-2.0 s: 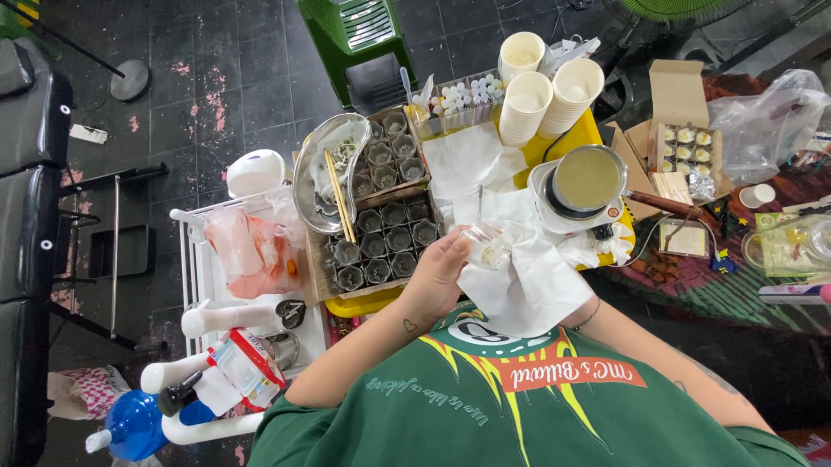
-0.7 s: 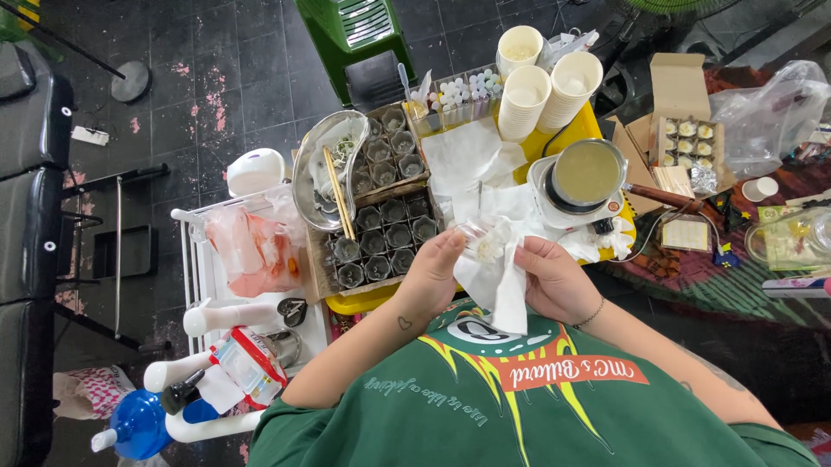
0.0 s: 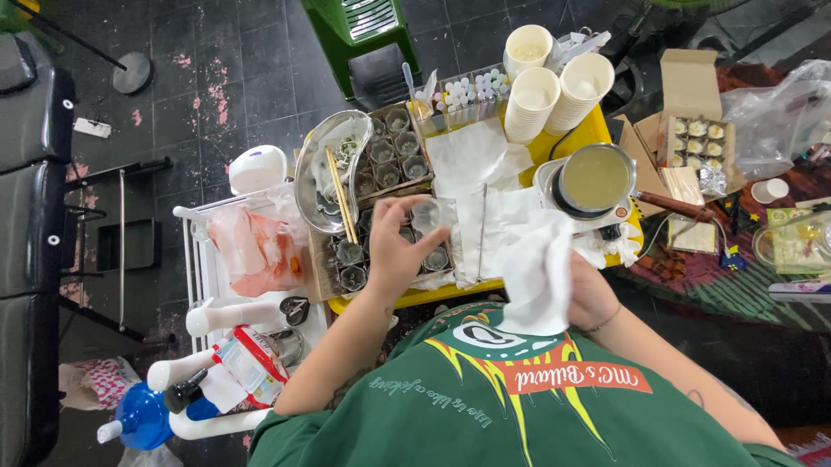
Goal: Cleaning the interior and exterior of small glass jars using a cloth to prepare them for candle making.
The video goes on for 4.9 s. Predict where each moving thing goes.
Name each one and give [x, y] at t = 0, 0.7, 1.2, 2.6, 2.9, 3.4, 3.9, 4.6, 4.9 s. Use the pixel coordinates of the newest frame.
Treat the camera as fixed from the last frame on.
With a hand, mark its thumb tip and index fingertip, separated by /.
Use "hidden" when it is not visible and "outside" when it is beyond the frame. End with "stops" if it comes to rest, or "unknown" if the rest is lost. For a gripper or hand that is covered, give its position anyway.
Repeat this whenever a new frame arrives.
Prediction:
white cloth: [536, 275] [580, 263] [565, 255] [558, 257] [562, 256] [527, 247] [532, 250] [545, 264] [550, 266]
small glass jar: [425, 230] [425, 230] [425, 230] [418, 226] [412, 221] [461, 235] [491, 246] [526, 267] [529, 265]
left hand: [446, 232]/[431, 203] [435, 218]/[414, 195] [427, 238]/[398, 216] [431, 244]/[402, 232] [420, 238]/[394, 226] [451, 246]/[455, 224] [512, 267]/[494, 229] [502, 257]/[503, 232] [498, 261]/[497, 255]
right hand: [555, 254]/[534, 242] [568, 245]/[546, 232] [582, 294]/[559, 279] [550, 228]/[524, 214] [551, 227]/[523, 211] [529, 226]/[496, 217] [524, 224]/[485, 223] [539, 234]/[506, 248] [536, 226]/[504, 257]

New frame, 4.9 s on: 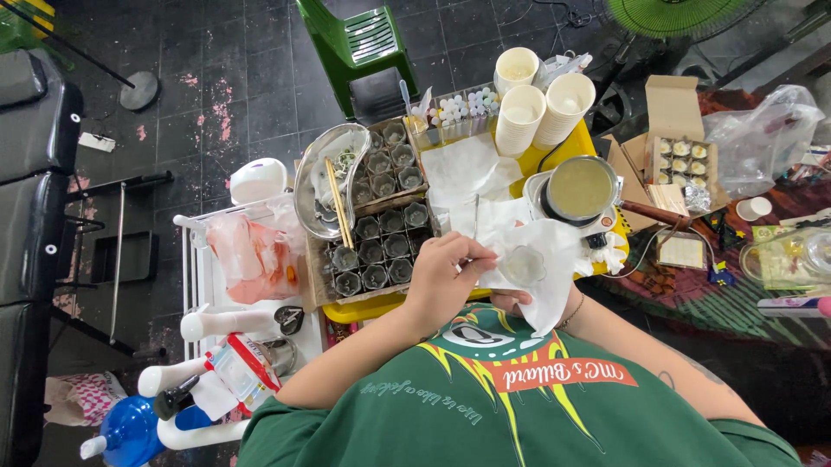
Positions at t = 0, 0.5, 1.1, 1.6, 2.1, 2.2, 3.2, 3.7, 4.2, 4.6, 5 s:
white cloth: [543, 269] [531, 269] [517, 285] [540, 265] [517, 246] [516, 248] [518, 277] [513, 275] [505, 252] [528, 251] [511, 248]
small glass jar: [522, 266] [505, 262] [505, 270] [492, 253] [480, 245] [482, 246] [488, 245] [488, 248] [455, 230] [451, 247] [476, 249]
left hand: [492, 263]/[491, 257] [511, 285]/[482, 240] [520, 293]/[503, 251] [482, 263]/[481, 239] [464, 242]/[479, 232] [468, 245]/[481, 231] [488, 268]/[471, 227] [486, 273]/[474, 231] [432, 230]/[459, 214] [420, 251]/[453, 222] [463, 270]/[470, 228]
right hand: [528, 231]/[498, 261] [526, 242]/[494, 244] [520, 241]/[492, 249] [534, 239]/[497, 246] [508, 254]/[496, 236] [507, 256]/[498, 234] [512, 246]/[483, 235] [510, 255]/[495, 233] [510, 249]/[496, 234] [533, 211]/[501, 202] [519, 249]/[504, 230]

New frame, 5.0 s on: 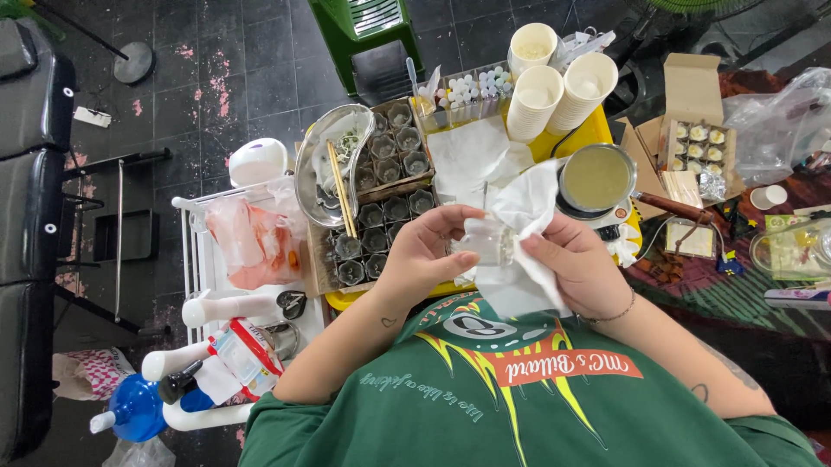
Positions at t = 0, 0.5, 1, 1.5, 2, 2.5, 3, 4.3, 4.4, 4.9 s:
white cloth: [522, 240] [523, 248] [533, 248] [529, 256] [523, 251] [529, 257] [544, 233] [567, 245] [566, 247] [533, 246]
small glass jar: [487, 241] [492, 244] [473, 241] [493, 254] [501, 260] [484, 252] [465, 239] [487, 240] [482, 237] [501, 238]
left hand: [473, 263]/[482, 219] [482, 262]/[486, 222] [447, 237]/[479, 219] [476, 277]/[483, 228] [491, 289]/[491, 235] [461, 260]/[483, 225] [434, 249]/[458, 211] [460, 242]/[489, 216] [453, 232]/[491, 216] [481, 256]/[482, 211]
right hand: [531, 241]/[516, 221] [526, 256]/[516, 222] [539, 243]/[526, 226] [528, 261]/[514, 221] [531, 256]/[517, 236] [544, 237]/[521, 228] [573, 209]/[536, 195] [570, 225]/[551, 202] [578, 216]/[552, 198] [567, 211]/[528, 202]

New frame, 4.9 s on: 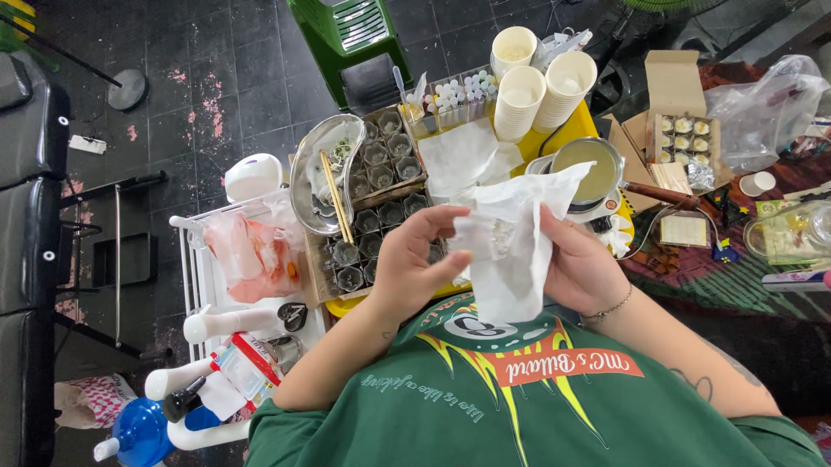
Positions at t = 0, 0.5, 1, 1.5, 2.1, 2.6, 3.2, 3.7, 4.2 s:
white cloth: [517, 244] [514, 260] [578, 255] [575, 262] [549, 259] [551, 261] [548, 266] [527, 258] [521, 253]
small glass jar: [483, 237] [505, 249] [405, 213] [419, 230] stops
small glass jar: hidden hidden [422, 255] [422, 255] [422, 255] [422, 255] [420, 250] [434, 242] [486, 256]
left hand: [464, 256]/[463, 213] [502, 274]/[515, 249] [416, 226]/[407, 196] [429, 244]/[409, 216] [429, 268]/[399, 248] [431, 267]/[404, 258] [430, 266]/[404, 257] [437, 259]/[416, 243] [522, 284]/[499, 235]
right hand: [547, 208]/[510, 202] [525, 219]/[508, 218] [581, 229]/[556, 230] [575, 224]/[547, 228] [557, 221]/[527, 226] [557, 231]/[527, 236] [553, 230]/[519, 245] [519, 231]/[498, 245] [527, 213]/[502, 231]

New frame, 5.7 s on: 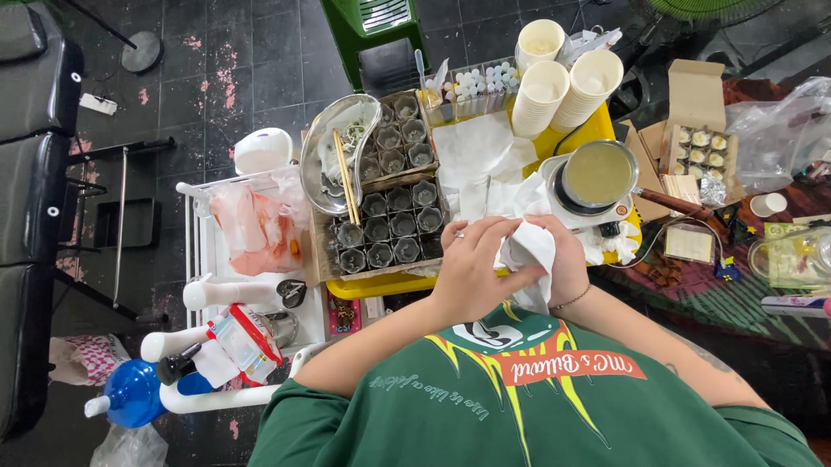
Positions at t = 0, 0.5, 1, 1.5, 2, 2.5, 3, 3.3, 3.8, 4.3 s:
white cloth: [531, 259] [531, 256] [541, 236] [552, 252] [533, 244] [545, 226] [532, 232] [525, 234] [526, 231] [532, 229]
small glass jar: [512, 253] [516, 247] [491, 209] [488, 229] [493, 232] [497, 229] [497, 250] [482, 248] [487, 237] [496, 246]
left hand: [539, 275]/[515, 226] [528, 261]/[516, 219] [481, 227]/[484, 200] [499, 250]/[489, 207] [498, 250]/[494, 215] [497, 250]/[485, 215] [492, 271]/[505, 242] [489, 266]/[489, 235] [489, 261]/[477, 221] [497, 270]/[492, 234]
right hand: [538, 219]/[522, 221] [533, 217]/[517, 218] [554, 197]/[512, 207] [550, 211]/[518, 213] [526, 225]/[521, 229] [546, 233]/[537, 214] [522, 225]/[501, 216] [524, 234]/[514, 222] [524, 222]/[489, 223] [528, 225]/[490, 230]

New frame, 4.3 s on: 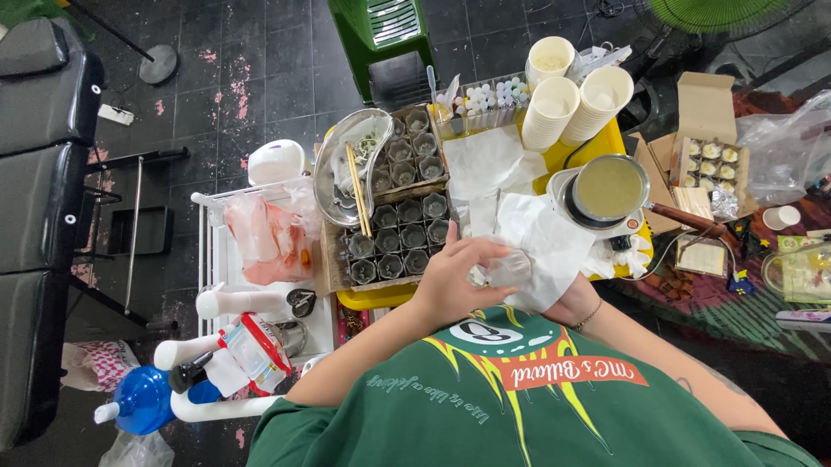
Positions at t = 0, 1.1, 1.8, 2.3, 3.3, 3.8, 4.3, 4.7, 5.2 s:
white cloth: [541, 249] [531, 259] hidden hidden hidden hidden [537, 270] [516, 261] [523, 259]
small glass jar: [506, 269] [456, 240] [437, 250] [437, 250] [437, 250] [437, 250] [437, 250] hidden hidden
small glass jar: [409, 211] [409, 211] [409, 211] [409, 211] [409, 211] [402, 201] [449, 206] [493, 230] [496, 245]
left hand: [507, 292]/[502, 256] [466, 263]/[453, 233] [430, 231]/[417, 212] [397, 212]/[394, 208] [413, 215]/[388, 195] [414, 211]/[384, 197] [428, 197]/[431, 197] [467, 221]/[473, 221] [477, 257]/[473, 222]

